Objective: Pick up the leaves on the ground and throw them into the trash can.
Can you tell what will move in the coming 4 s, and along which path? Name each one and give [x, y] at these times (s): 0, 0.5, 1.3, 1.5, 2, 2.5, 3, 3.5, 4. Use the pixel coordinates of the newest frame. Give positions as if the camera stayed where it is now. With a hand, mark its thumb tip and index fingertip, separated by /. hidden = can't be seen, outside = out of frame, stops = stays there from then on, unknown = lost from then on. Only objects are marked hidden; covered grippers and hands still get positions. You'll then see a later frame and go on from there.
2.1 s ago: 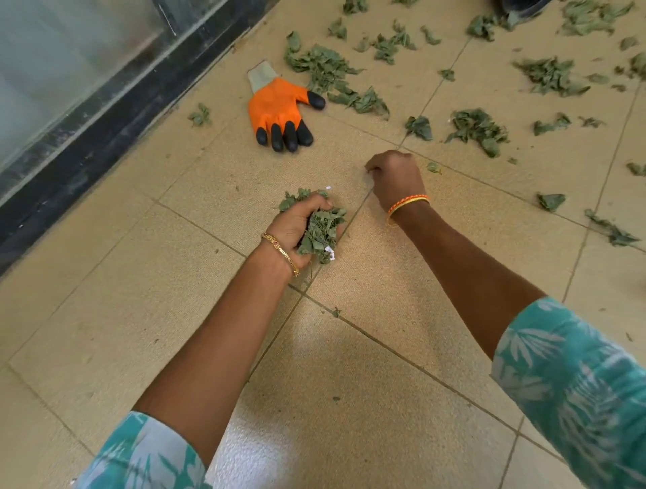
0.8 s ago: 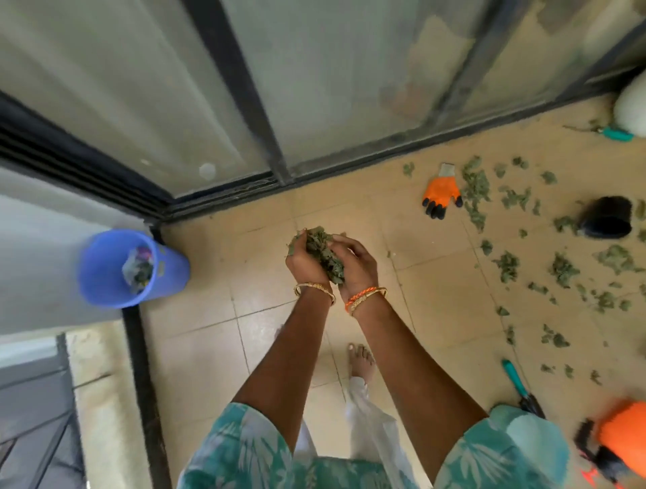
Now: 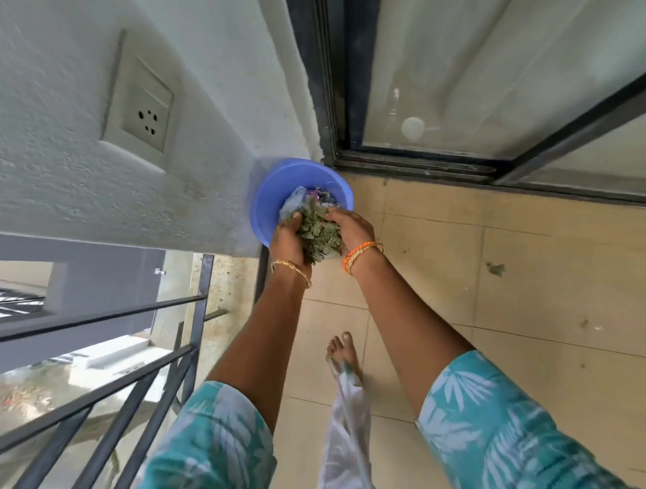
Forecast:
bunch of dried green leaves: [319, 232] [308, 218] stops
small green leaf: [496, 268] [496, 268] [496, 268] [496, 268] [490, 268] [484, 268] [342, 228] hidden hidden
left hand: [302, 218]/[308, 210] [273, 204]/[282, 205] [429, 274]/[442, 275] [430, 282]/[433, 284] [422, 279]/[423, 278] [419, 275]/[425, 273] [317, 260]/[321, 260] [311, 260]/[314, 255] [490, 290]/[490, 277]
right hand: [321, 220]/[323, 210] [323, 198]/[321, 198] [493, 285]/[490, 279] [486, 288]/[492, 276] [489, 276]/[485, 267] [478, 264]/[481, 259] [341, 225]/[344, 220] [365, 232]/[364, 233] [578, 301]/[586, 311]

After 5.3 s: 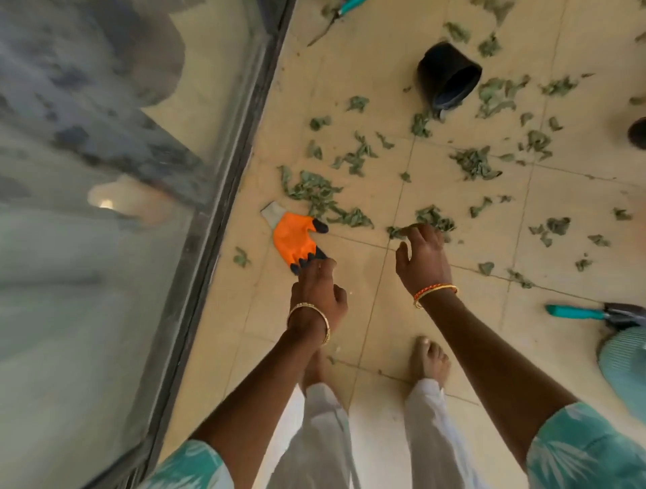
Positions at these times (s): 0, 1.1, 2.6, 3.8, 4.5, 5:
bunch of dried green leaves: [434, 219] [434, 219] [434, 219] [396, 243] [375, 246] [386, 247]
left hand: [335, 280]/[332, 258] [391, 218]/[398, 232] [410, 230]/[411, 248] [406, 233]/[412, 245] [392, 233]/[386, 239] [396, 233]/[404, 245]
right hand: [405, 246]/[403, 230] [397, 233]/[400, 221] [407, 248]/[406, 248] [414, 246]/[410, 232] [417, 238]/[415, 228] [398, 247]/[397, 237]

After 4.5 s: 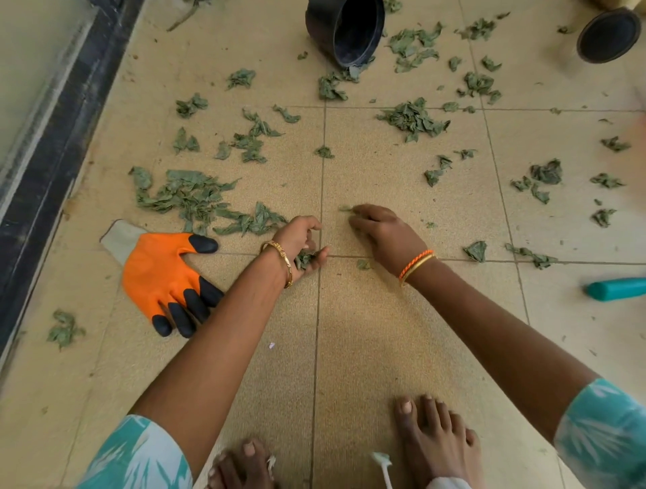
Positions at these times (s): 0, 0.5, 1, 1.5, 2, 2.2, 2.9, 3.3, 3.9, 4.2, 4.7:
bunch of dried green leaves: [304, 258] [321, 259] [287, 259] [300, 272] [374, 274] [383, 267] [396, 266] [439, 277] [432, 265] [427, 241] [362, 233]
left hand: [320, 227]/[308, 235] [327, 226]/[341, 240] [304, 224]/[293, 236] [322, 242]/[319, 253] [389, 248]/[390, 264] [401, 242]/[392, 253] [407, 252]/[416, 262] [452, 249]/[460, 275] [447, 247]/[444, 250] [433, 227]/[448, 237] [370, 206]/[376, 216]
right hand: [363, 231]/[355, 217] [331, 244]/[325, 227] [351, 244]/[336, 218] [375, 283]/[362, 281] [408, 256]/[405, 235] [448, 256]/[472, 227] [470, 272]/[465, 261] [466, 263]/[471, 240] [503, 255]/[500, 239] [484, 222]/[479, 215] [382, 213]/[375, 193]

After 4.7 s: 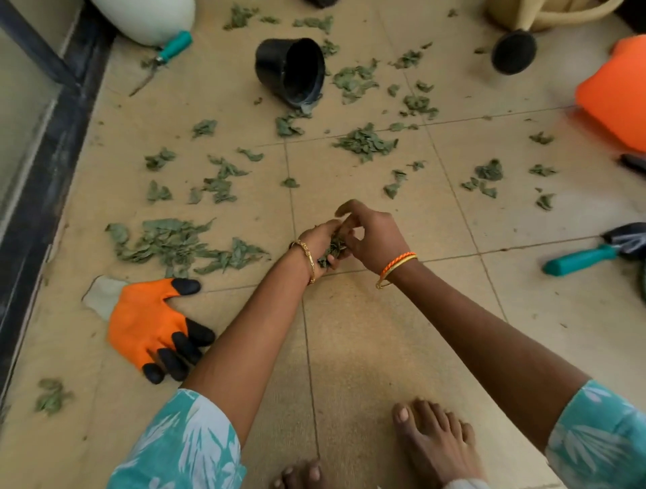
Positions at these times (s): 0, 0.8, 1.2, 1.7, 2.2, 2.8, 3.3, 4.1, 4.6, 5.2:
bunch of dried green leaves: [334, 250] [308, 236] [312, 242] [250, 252] [278, 249] [297, 262] [267, 300] [209, 321] [203, 323] [175, 324]
left hand: [338, 224]/[344, 232] [320, 215]/[310, 221] [320, 210]/[316, 222] [254, 225]/[254, 233] [277, 217]/[291, 234] [302, 236]/[300, 245] [264, 271]/[276, 277] [193, 283]/[215, 303] [186, 282]/[199, 292] [168, 285]/[167, 302]
right hand: [350, 229]/[340, 212] [395, 194]/[387, 190] [326, 230]/[319, 197] [300, 198]/[280, 183] [290, 218]/[279, 199] [382, 213]/[373, 212] [275, 274]/[261, 264] [237, 278]/[222, 281] [161, 293]/[169, 249] [225, 266]/[212, 260]

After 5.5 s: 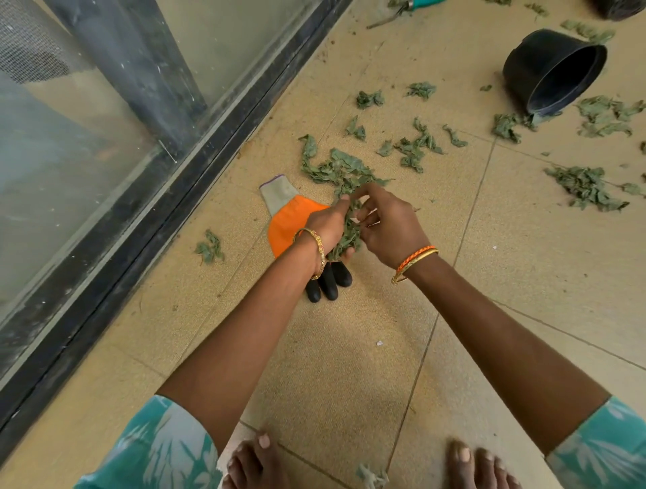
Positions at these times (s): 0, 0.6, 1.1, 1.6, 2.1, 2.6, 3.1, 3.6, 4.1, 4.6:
bunch of dried green leaves: [346, 235] [276, 214] [265, 214] [296, 218] [273, 224] [281, 222] [282, 224] [281, 225] [304, 219] [318, 230]
left hand: [346, 199]/[354, 223] [284, 197]/[278, 203] [279, 193]/[286, 193] [295, 198]/[313, 195] [279, 203]/[283, 208] [290, 195]/[301, 193] [283, 201]/[293, 205] [283, 201]/[291, 204] [312, 194]/[320, 198] [323, 208]/[326, 212]
right hand: [367, 225]/[355, 196] [317, 178]/[292, 164] [307, 141]/[300, 131] [318, 201]/[301, 191] [317, 191]/[305, 186] [318, 160]/[318, 153] [337, 169]/[329, 155] [370, 191]/[352, 181] [384, 168]/[372, 160] [381, 191]/[369, 161]

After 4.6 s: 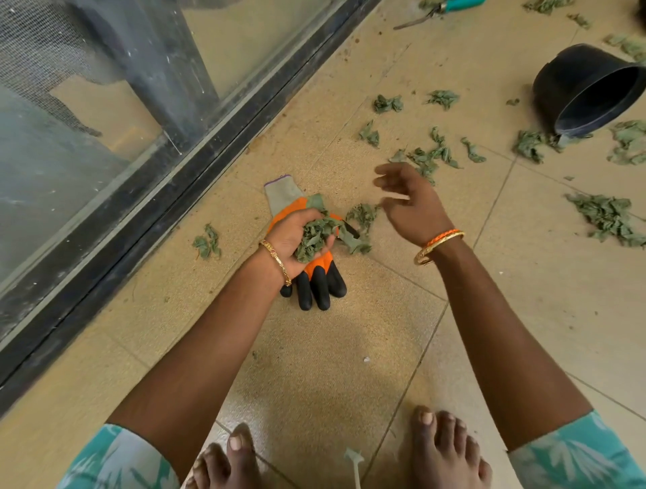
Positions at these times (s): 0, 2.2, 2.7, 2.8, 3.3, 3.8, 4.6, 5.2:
bunch of dried green leaves: [317, 237] hidden [286, 247] [322, 240] [379, 216] [390, 193] [401, 181] [400, 170]
right hand: [386, 203]/[377, 170] [234, 241]/[217, 242] [309, 217]/[313, 206] [340, 211]/[350, 191] [437, 195]/[430, 163] [458, 178]/[447, 174] [451, 165]/[432, 141] [416, 173]/[420, 164]

